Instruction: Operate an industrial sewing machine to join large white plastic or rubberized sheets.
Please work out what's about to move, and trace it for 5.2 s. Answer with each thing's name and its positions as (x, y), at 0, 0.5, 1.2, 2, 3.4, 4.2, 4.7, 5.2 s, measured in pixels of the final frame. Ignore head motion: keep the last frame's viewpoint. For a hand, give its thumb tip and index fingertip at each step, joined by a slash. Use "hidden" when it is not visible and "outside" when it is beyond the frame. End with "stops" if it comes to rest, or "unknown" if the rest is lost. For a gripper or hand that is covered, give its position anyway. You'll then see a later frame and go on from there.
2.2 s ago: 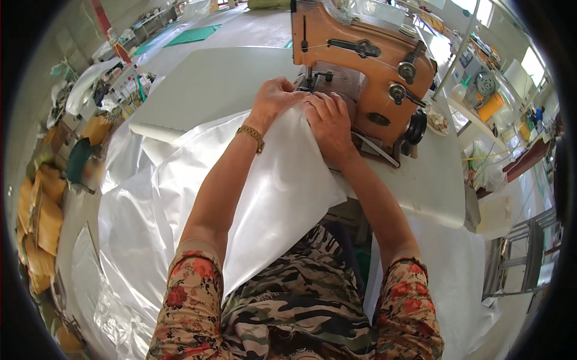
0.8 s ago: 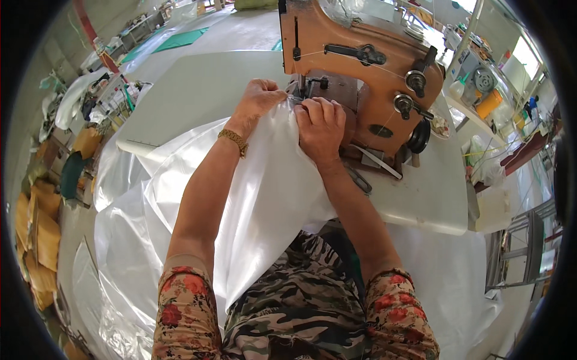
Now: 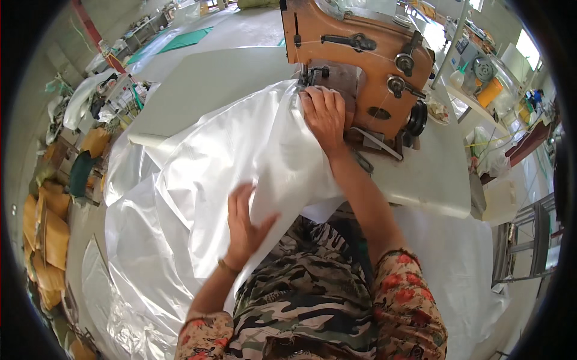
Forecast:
large white woven plastic sack with liner: (221, 175) (226, 195) (212, 226) (217, 224) (220, 235) (222, 207) (214, 236) (206, 244)
left hand: (271, 212)/(253, 186) (193, 292)/(190, 284) (191, 280)/(190, 269) (262, 296)/(241, 293) (254, 292)/(258, 291) (221, 282)/(221, 277) (244, 290)/(242, 288) (256, 292)/(258, 289)
right hand: (304, 102)/(304, 95) (314, 211)/(312, 208) (258, 270)/(255, 253) (255, 318)/(248, 313) (262, 312)/(268, 307) (338, 189)/(347, 179) (293, 300)/(305, 295) (262, 319)/(269, 317)

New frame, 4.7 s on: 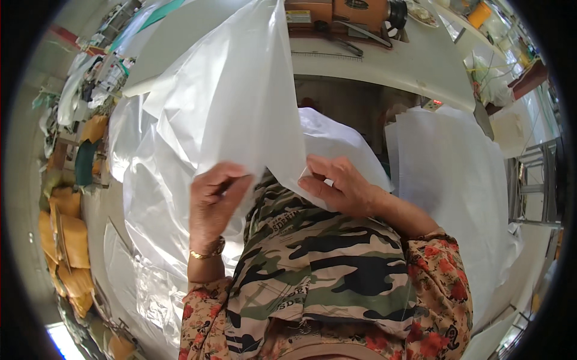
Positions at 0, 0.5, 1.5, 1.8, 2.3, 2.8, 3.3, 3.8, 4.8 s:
large white woven plastic sack with liner: (207, 117) (202, 134) (149, 100) (184, 120) (193, 134) (194, 155) (192, 169) (194, 164) (184, 127)
left hand: (245, 178)/(242, 174) (259, 182)/(262, 180) (193, 184)/(193, 181) (238, 187)/(241, 181) (248, 177)/(248, 168) (250, 172)/(251, 162) (261, 162)/(252, 155) (244, 172)/(241, 152) (235, 162)/(234, 154)
right hand: (301, 184)/(313, 179) (270, 220)/(277, 215) (184, 163)/(183, 142) (223, 194)/(215, 187) (268, 183)/(269, 177) (254, 122)/(257, 120) (263, 139)/(261, 132) (261, 103)/(260, 98) (269, 27)/(267, 20)

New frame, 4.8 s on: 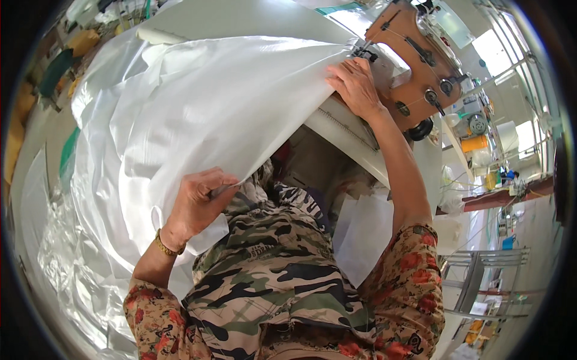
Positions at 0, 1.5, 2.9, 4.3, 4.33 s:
large white woven plastic sack with liner: (194, 121) (238, 85) (217, 118) (227, 114) (227, 116)
left hand: (233, 191)/(237, 183) (295, 120)/(302, 119) (107, 204)/(114, 194) (218, 200)/(211, 194) (215, 198)/(209, 194)
right hand: (329, 79)/(331, 71) (323, 82)/(318, 93) (288, 196)/(273, 181) (206, 235)/(204, 224) (206, 238)/(204, 225)

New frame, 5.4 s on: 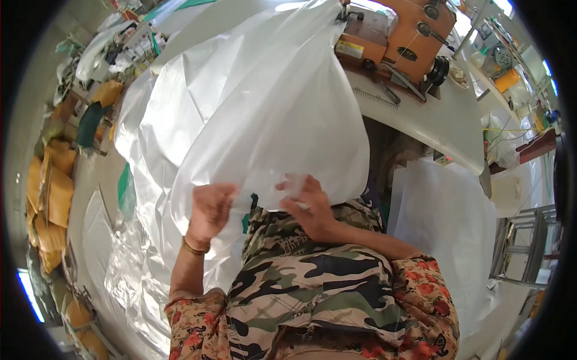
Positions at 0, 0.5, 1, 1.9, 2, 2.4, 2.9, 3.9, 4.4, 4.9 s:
large white woven plastic sack with liner: (239, 121) (242, 147) (242, 149) (246, 149) (248, 147) (238, 147) (219, 159) (213, 117) (212, 142) (221, 155)
left hand: (235, 192)/(232, 190) (286, 214)/(284, 205) (272, 203)/(263, 191) (283, 208)/(282, 211) (280, 205)/(278, 208) (281, 206)/(285, 196) (293, 213)/(294, 210) (225, 197)/(234, 192) (267, 194)/(267, 187) (272, 199)/(271, 183)
right hand: (283, 205)/(284, 202) (288, 219)/(288, 204) (289, 234)/(295, 231) (290, 245)/(288, 238) (314, 214)/(312, 202) (350, 183)/(355, 179) (294, 235)/(307, 232) (171, 167)/(165, 156) (295, 148)/(286, 153) (287, 150)/(280, 149)

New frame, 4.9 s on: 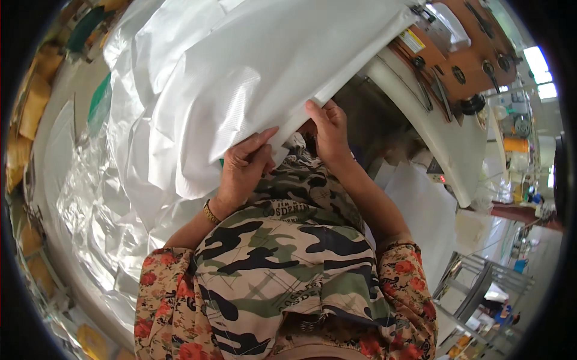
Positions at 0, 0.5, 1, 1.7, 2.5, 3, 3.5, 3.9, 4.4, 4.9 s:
large white woven plastic sack with liner: (230, 81) (214, 96) (215, 98) (239, 59) (253, 35) (266, 28) (284, 9) (290, 5) (260, 14) (263, 25)
left hand: (272, 150)/(276, 132) (280, 146)/(280, 133) (285, 145)/(287, 137) (283, 146)/(289, 134) (281, 147)/(291, 140) (285, 131)/(295, 123) (335, 79)/(343, 77) (372, 40)/(374, 41) (349, 68)/(348, 36) (165, 101)/(175, 91)
right hand: (309, 103)/(300, 100) (313, 118)/(317, 96) (318, 117)/(321, 112) (347, 83)/(354, 80) (388, 33)/(405, 36) (381, 31)/(375, 37) (382, 31)/(372, 37) (386, 31)/(373, 40) (398, 39)/(383, 36) (383, 61)/(382, 52)

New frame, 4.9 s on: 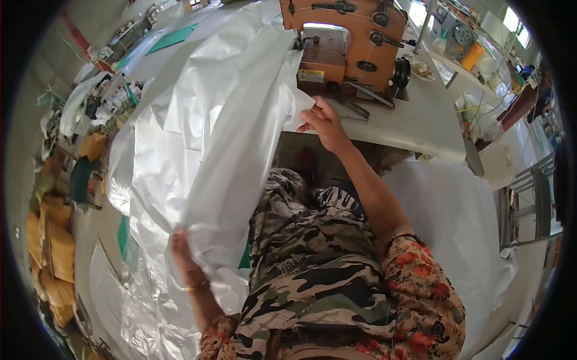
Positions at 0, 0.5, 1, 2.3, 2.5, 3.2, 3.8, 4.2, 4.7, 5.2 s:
large white woven plastic sack with liner: (207, 148) (216, 153) (212, 150) (194, 156) (192, 169) (190, 163) (193, 170) (196, 171) (194, 162) (199, 164)
left hand: (178, 232)/(181, 221) (191, 174)/(186, 166) (252, 191)/(251, 193) (255, 172)/(250, 159) (250, 145)/(249, 141) (257, 127)/(253, 128) (259, 135)/(253, 136) (274, 142)/(273, 139) (273, 132)/(276, 133) (279, 121)/(271, 134)
right hand: (303, 113)/(299, 104) (326, 121)/(331, 125) (306, 143)/(298, 150) (239, 205)/(240, 200) (268, 155)/(269, 153) (279, 149)/(278, 145) (280, 153)/(281, 155) (267, 167)/(275, 170) (270, 153)/(274, 151) (291, 160)/(290, 146)

